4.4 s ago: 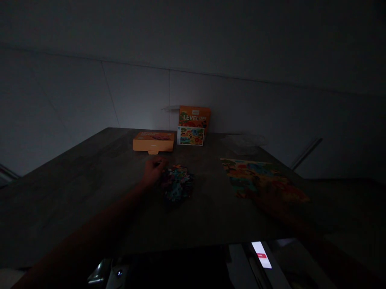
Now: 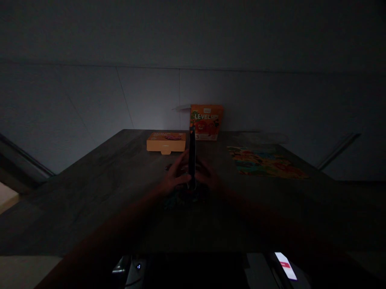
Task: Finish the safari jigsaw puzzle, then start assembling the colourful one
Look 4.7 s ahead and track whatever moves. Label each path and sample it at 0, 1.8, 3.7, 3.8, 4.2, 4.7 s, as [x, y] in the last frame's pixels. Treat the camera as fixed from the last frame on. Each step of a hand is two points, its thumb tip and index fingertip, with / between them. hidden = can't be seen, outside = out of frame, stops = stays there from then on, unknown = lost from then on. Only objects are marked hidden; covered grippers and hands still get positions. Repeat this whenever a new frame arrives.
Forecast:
left hand: [191, 176]/[190, 152] [177, 162]/[187, 157] unknown
right hand: [195, 175]/[192, 156] [210, 160]/[196, 157] [195, 170]/[192, 163] [196, 169]/[194, 163] [198, 165]/[197, 164] [203, 161]/[204, 163]

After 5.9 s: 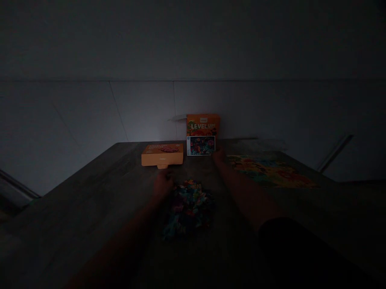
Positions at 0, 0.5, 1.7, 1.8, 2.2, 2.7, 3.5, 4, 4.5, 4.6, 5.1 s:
pile of colourful puzzle pieces: [188, 209] [188, 209] [185, 208] [185, 208] [185, 208] [186, 205] [184, 200] [185, 199] [186, 195] stops
left hand: [171, 178]/[173, 172] [171, 174]/[172, 167] [187, 191]/[188, 183] [185, 189]/[187, 182] [179, 208]/[173, 207] [170, 234]/[182, 201] [173, 203]/[173, 203] [167, 189]/[164, 189] [195, 213]/[188, 183] [192, 212]/[186, 182] unknown

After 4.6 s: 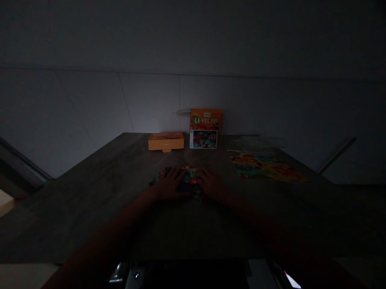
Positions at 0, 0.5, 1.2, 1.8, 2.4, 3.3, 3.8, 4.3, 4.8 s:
right hand: [198, 182]/[195, 174] [191, 187]/[193, 171] [193, 185]/[192, 172] [191, 189]/[192, 173] [205, 182]/[199, 168] [199, 183]/[195, 169] [200, 183]/[192, 170] [205, 187]/[201, 172] [202, 181]/[201, 168]

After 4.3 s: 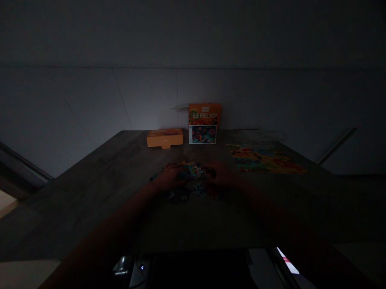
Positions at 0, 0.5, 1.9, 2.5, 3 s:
right hand: [205, 181]/[201, 167] [202, 175]/[201, 163] [194, 182]/[194, 168] [198, 175]/[194, 167] [200, 170]/[197, 166]

